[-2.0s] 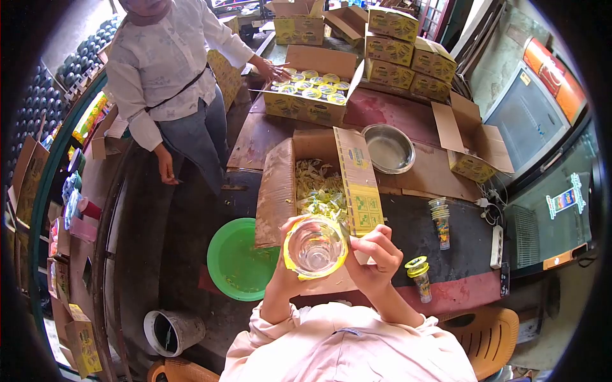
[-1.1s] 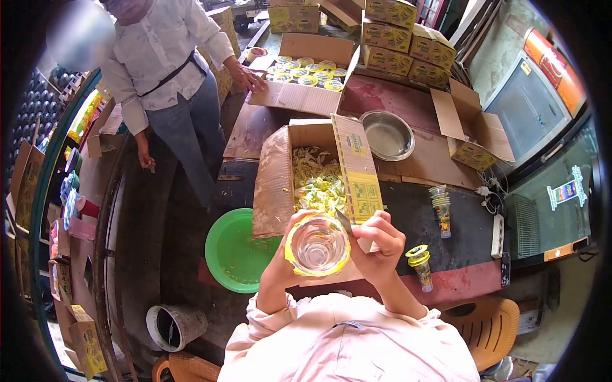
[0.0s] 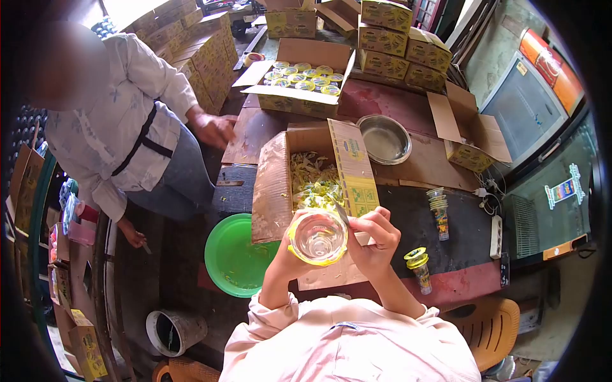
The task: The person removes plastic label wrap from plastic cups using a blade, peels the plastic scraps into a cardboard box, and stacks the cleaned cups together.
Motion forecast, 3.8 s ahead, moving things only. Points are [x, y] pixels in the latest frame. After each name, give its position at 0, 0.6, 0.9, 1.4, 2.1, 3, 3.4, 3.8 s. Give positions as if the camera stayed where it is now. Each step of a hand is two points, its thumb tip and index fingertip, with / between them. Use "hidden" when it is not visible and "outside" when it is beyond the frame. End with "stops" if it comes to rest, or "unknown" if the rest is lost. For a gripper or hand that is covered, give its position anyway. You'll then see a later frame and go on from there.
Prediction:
left hand: [336, 261]/[325, 218] [337, 251]/[317, 211] [335, 251]/[319, 213] [332, 252]/[326, 215] [336, 255]/[319, 215] [333, 269]/[332, 221] [338, 262]/[324, 203] [337, 265]/[329, 211]

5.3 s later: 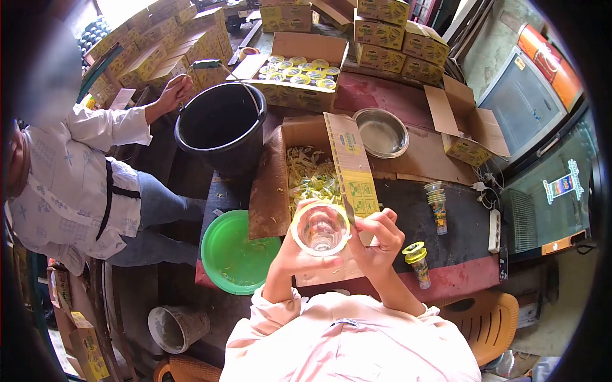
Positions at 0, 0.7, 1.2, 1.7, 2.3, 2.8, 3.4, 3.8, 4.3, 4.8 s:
clear plastic cup with yellow rim: [321, 228] [321, 242] [332, 259] [326, 239] [330, 211] [349, 221] [346, 210] [349, 215] [354, 217] [355, 214]
flat metal blade: [350, 212] [350, 224] [359, 241] [350, 217] [357, 194] [372, 200] [369, 190] [372, 194] [377, 196] [386, 200]
left hand: [339, 261]/[327, 206] [340, 268]/[328, 221] [344, 286]/[340, 240] [336, 270]/[332, 219] [352, 232]/[335, 193] [366, 248]/[358, 205] [357, 239]/[355, 194] [355, 246]/[353, 194] [361, 252]/[359, 196] [371, 244]/[358, 192]
right hand: [349, 225]/[353, 223] [349, 239]/[354, 239] [358, 253]/[363, 253] [350, 231]/[355, 229] [358, 208]/[363, 205] [374, 215]/[380, 212] [371, 204]/[378, 200] [374, 207]/[380, 203] [376, 212]/[384, 207] [383, 214]/[392, 211]

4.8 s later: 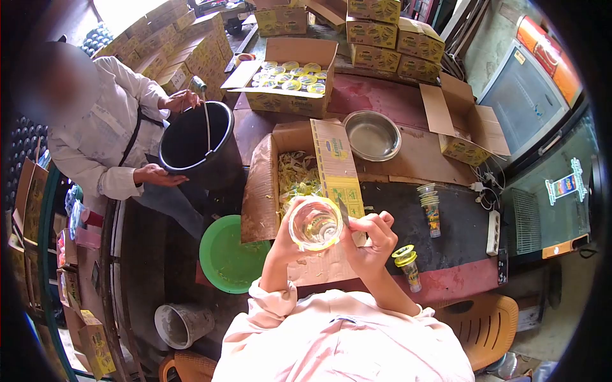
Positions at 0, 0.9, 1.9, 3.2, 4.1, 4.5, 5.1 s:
clear plastic cup with yellow rim: [317, 223] [316, 226] [317, 234] [316, 236] [318, 235] [312, 231] [303, 224]
flat metal blade: [344, 211] [345, 213] [343, 219] [338, 215] [338, 212] [353, 200] [342, 248]
left hand: [332, 251]/[320, 203] [330, 254]/[320, 204] [331, 261]/[328, 217] [316, 265]/[323, 214] [313, 267]/[326, 216] [314, 260]/[320, 209] [320, 234]/[295, 198]
right hand: [343, 224]/[348, 223] [343, 225]/[348, 226] [345, 228]/[347, 224] [340, 227]/[345, 226] [341, 224]/[347, 222] [355, 212]/[358, 211] [346, 260]/[349, 250]

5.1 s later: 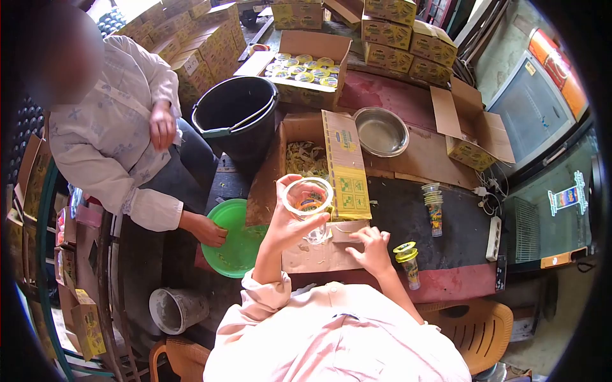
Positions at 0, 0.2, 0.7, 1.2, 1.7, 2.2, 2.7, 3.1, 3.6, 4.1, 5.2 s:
clear plastic cup with yellow rim: [311, 205] [312, 212] [313, 216] [301, 215] [294, 209] [295, 208] [296, 205] [293, 205] [292, 199] [286, 192] [318, 227]
left hand: [327, 216]/[305, 179] [329, 224]/[309, 186] [319, 225]/[297, 188] [278, 224]/[285, 193] [311, 222]/[277, 192] [313, 216]/[282, 195] [308, 216]/[283, 197] [304, 216]/[278, 195] [313, 214]/[268, 185] [303, 203]/[264, 187] [327, 232]/[315, 204]
right hand: [349, 249]/[352, 239] [341, 231]/[346, 221] [336, 213]/[335, 212] [333, 185]/[329, 178] [306, 228]/[304, 212] [311, 224]/[309, 219] [312, 215]/[315, 213] [311, 213]/[312, 210] [332, 195]/[331, 186] [311, 215]/[313, 214] [322, 212]/[322, 202]

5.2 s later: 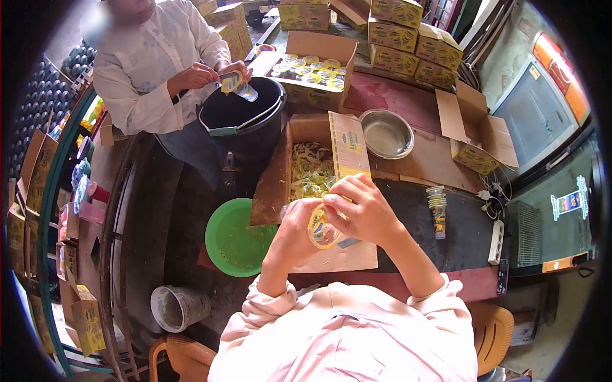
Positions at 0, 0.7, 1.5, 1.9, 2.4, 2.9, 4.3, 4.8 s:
clear plastic cup with yellow rim: [325, 226] [309, 221] [299, 213] [304, 227] [309, 239] [349, 235] [435, 188] [419, 208]
stack of clear-rimmed plastic cups: [438, 211] [438, 211] [438, 211] [438, 211] [438, 211] [438, 211] [435, 204] [427, 226]
left hand: [334, 232]/[322, 204] [320, 225]/[305, 204] [316, 225]/[289, 189] [320, 242]/[293, 204] [326, 252]/[281, 219] [368, 244]/[339, 215] [453, 217]/[444, 168] [382, 259]/[357, 217]
right hand: [329, 211]/[329, 202] [361, 175]/[363, 177] [318, 217]/[317, 210] [332, 191]/[333, 195] [323, 219]/[324, 209] [427, 213]/[454, 200] [430, 215]/[447, 190] [415, 244]/[434, 224]

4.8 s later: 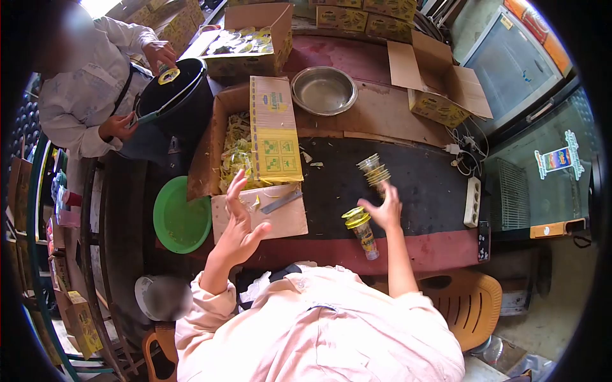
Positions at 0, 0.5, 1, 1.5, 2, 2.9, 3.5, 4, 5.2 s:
stack of yellow-rimmed plastic cups: [363, 234] [333, 236] [344, 226] [301, 226] stops
plastic cup with yellow lid remnant: [354, 214] [335, 217] [261, 193] [233, 185] [232, 187] [224, 179] [220, 170] [222, 183] [227, 177]
left hand: [273, 224]/[246, 178] [333, 246]/[328, 202] [260, 211]/[210, 166] [230, 207]/[182, 160] [219, 209]/[215, 184] [210, 182]/[191, 167] [212, 183]/[187, 161] [209, 201]/[205, 177] [211, 178]/[197, 162]
right hand: [359, 205]/[384, 181] [328, 240]/[342, 210] [337, 231]/[353, 204] [230, 193]/[245, 171] [207, 179]/[212, 173] [237, 126]/[242, 134] [219, 151]/[228, 148] [191, 173]/[188, 164] [210, 131]/[215, 137]

